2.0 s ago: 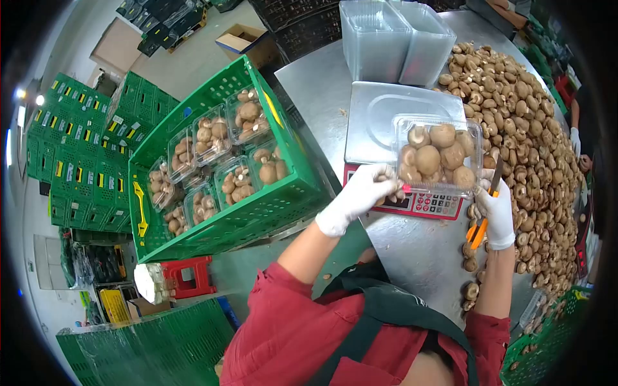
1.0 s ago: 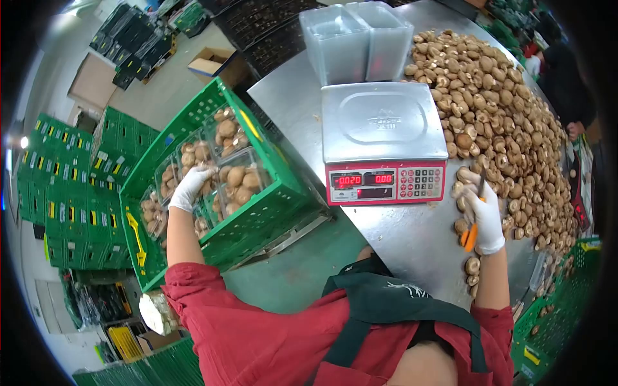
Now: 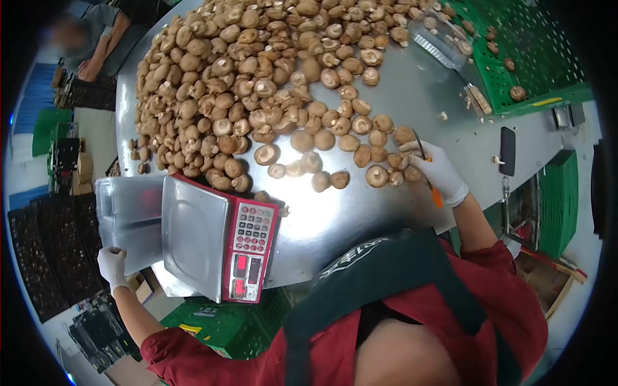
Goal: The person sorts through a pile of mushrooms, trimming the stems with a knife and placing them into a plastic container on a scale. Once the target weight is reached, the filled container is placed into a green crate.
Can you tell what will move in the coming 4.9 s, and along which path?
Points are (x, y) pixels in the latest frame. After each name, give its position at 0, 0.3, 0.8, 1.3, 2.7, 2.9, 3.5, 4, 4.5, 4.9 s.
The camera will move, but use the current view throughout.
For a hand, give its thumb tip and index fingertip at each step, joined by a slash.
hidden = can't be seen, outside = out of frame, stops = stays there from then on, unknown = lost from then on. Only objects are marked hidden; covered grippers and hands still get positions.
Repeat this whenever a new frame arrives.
orange utility knife: (429, 166) (417, 164) (431, 168) (372, 146) (416, 122) (423, 121) (439, 120) (402, 111) (434, 118) (429, 120)
clear plastic clamshell container: (126, 227) (116, 230) (187, 220) (194, 230) (193, 225) stops
bunch of brown mushrooms: hidden hidden hidden hidden (380, 154) (374, 153) (380, 157) (381, 149) (397, 141) (392, 155)
left hand: (124, 253)/(119, 255) (106, 252)/(104, 254) (202, 249)/(202, 253) (242, 214)/(230, 195) (366, 197)/(370, 175) (339, 194)/(333, 170) (363, 189)/(338, 149) (362, 177)/(344, 146) (390, 161)/(399, 145) (372, 173)/(370, 150)
right hand: (410, 161)/(402, 155) (398, 157)/(390, 151) (411, 164)/(405, 158) (350, 149)/(352, 138) (405, 141)/(385, 135) (434, 142)/(415, 130) (430, 118)/(420, 107) (395, 116)/(375, 111) (427, 108)/(413, 104) (420, 111)/(409, 105)

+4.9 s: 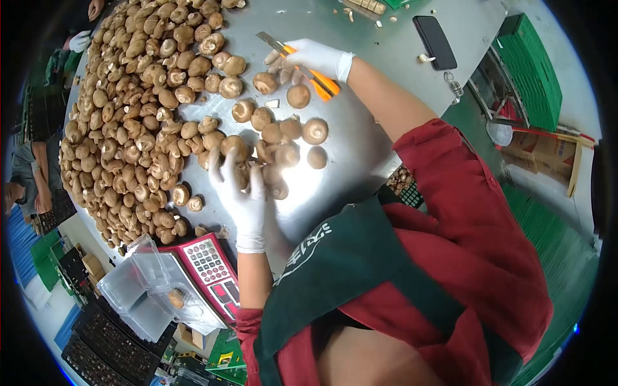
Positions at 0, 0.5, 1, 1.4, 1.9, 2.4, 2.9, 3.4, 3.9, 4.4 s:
orange utility knife: (300, 66) (297, 63) (293, 63) (284, 67) (313, 96) (451, 140) (289, 47) (233, 82) (162, 52) (234, 49)
bunch of brown mushrooms: (270, 135) (274, 130) (259, 139) (265, 143) (328, 136) (439, 173) hidden hidden hidden hidden
left hand: (256, 169)/(237, 151) (288, 169)/(272, 153) (239, 211)/(240, 188) (278, 211)/(231, 202) (342, 162)/(301, 133) (426, 200)/(440, 161) (212, 191)/(189, 183) (240, 125)/(221, 106) (171, 107)/(158, 85) (219, 130)/(202, 119)
right hand: (281, 66)/(269, 65) (275, 63)/(266, 62) (273, 69)/(263, 66) (259, 70)/(240, 71) (311, 109)/(299, 114) (444, 143)/(429, 132) (274, 51)/(258, 42) (229, 87)/(211, 92) (165, 54)/(147, 58) (230, 51)/(207, 55)

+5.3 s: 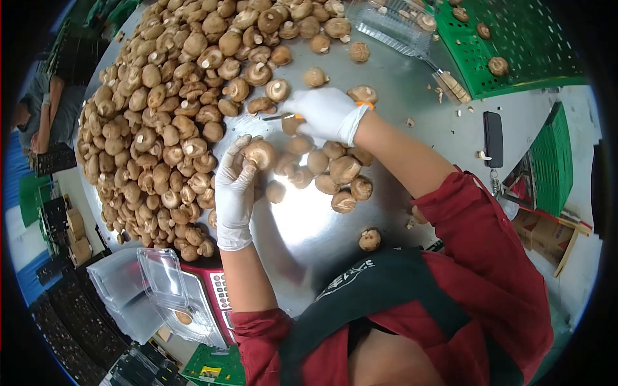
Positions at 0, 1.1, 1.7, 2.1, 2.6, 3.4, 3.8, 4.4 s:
orange utility knife: (309, 114) (362, 166) (371, 158) (374, 198) (342, 224) (265, 151) (297, 224) (326, 182)
handful of brown mushrooms: (257, 154) (290, 201) (279, 247) (304, 236) (307, 241) (292, 242) (262, 233) (275, 262)
left hand: (253, 161)/(247, 137) (309, 208)/(278, 178) (294, 250)/(269, 227) (313, 242)/(289, 214) (321, 251)/(296, 221) (304, 243)/(294, 226) (279, 242)/(242, 210) (292, 271)/(270, 237)
right hand: (298, 127)/(290, 116) (325, 166)/(317, 164) (360, 171)/(346, 147) (346, 184)/(342, 196) (310, 228)/(329, 231) (257, 173)/(273, 157) (254, 217)/(276, 228) (322, 190)/(304, 162)

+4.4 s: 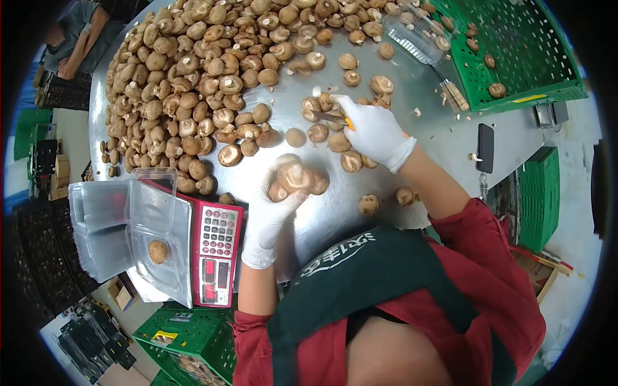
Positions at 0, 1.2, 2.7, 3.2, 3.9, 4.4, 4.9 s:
orange utility knife: (349, 124) (348, 148) (351, 111) (348, 88) (332, 118) (349, 103) (282, 101)
handful of brown mushrooms: (290, 180) (282, 183) (153, 250) stops
handful of brown mushrooms: hidden hidden hidden (255, 89) (269, 136) (280, 170) hidden
left hand: (306, 189)/(290, 158) (292, 183)/(275, 174) (199, 168)/(183, 149) (260, 99)/(251, 79) (280, 147)/(264, 122) (290, 184)/(277, 156) (218, 151)/(205, 138)
right hand: (344, 130)/(335, 102) (346, 145)/(336, 123) (334, 118)/(335, 97) (335, 91)/(335, 83) (324, 117)/(298, 97) (341, 103)/(326, 82) (268, 114)/(244, 107)

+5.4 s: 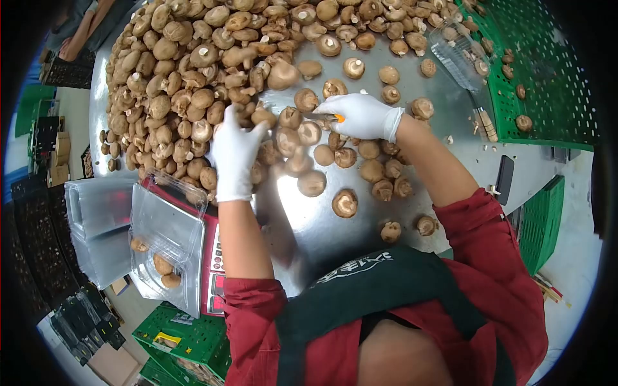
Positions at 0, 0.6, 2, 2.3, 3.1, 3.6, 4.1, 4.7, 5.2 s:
orange utility knife: (341, 118) (343, 126) (363, 95) (335, 99) (326, 79) (349, 186) (405, 177) (437, 135) (392, 120)
clear plastic clamshell container: (166, 244) (166, 244) (166, 244) (166, 244) (166, 244) (166, 244) (166, 244) (162, 232) (161, 235)
handful of brown mushrooms: hidden (286, 162) (253, 133) (274, 166) (294, 196) (303, 186) (158, 281) (152, 249) (156, 254)
left hand: (263, 122)/(242, 110) (301, 170)/(288, 134) (259, 139)/(249, 122) (282, 172)/(278, 152) (302, 198)/(303, 177) (311, 206)/(291, 164) (162, 293)/(150, 275) (142, 257)/(138, 253) (278, 187)/(271, 159)
right hand: (332, 124)/(316, 114) (317, 143)/(290, 117) (351, 104)/(346, 94) (310, 113)/(302, 97) (308, 97)/(306, 86) (306, 154)/(310, 185) (388, 144)/(366, 157) (427, 134)/(424, 120) (379, 117)/(366, 100)

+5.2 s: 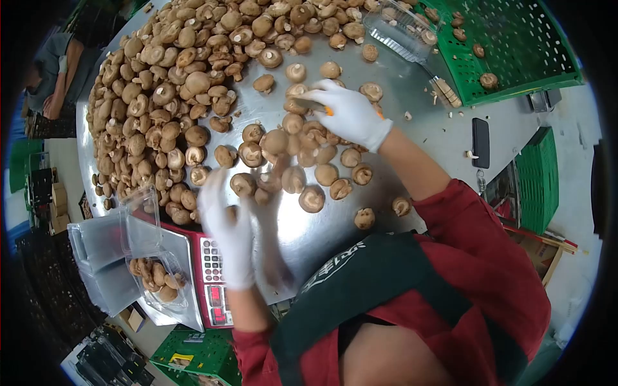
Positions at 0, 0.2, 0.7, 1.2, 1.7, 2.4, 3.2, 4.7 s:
orange utility knife: (332, 111) (339, 108) (367, 129) (387, 155) (407, 133) (361, 120) (451, 199) (292, 78)
bunch of brown mushrooms: (304, 156) (304, 156) (310, 159) (329, 154) (325, 157) (325, 168) (433, 221) hidden
left hand: (237, 194)/(223, 170) (282, 151)/(282, 125) (236, 153)/(261, 140) (301, 172)/(294, 143) (255, 174)/(240, 158) (291, 212)/(268, 198) (424, 239)/(431, 213) (247, 141)/(242, 121)
right hand: (319, 111)/(304, 99) (315, 112)/(302, 99) (344, 134)/(335, 117) (365, 123)/(356, 133) (386, 120)/(377, 115) (351, 120)/(321, 117) (441, 200)/(432, 193) (274, 80)/(255, 88)

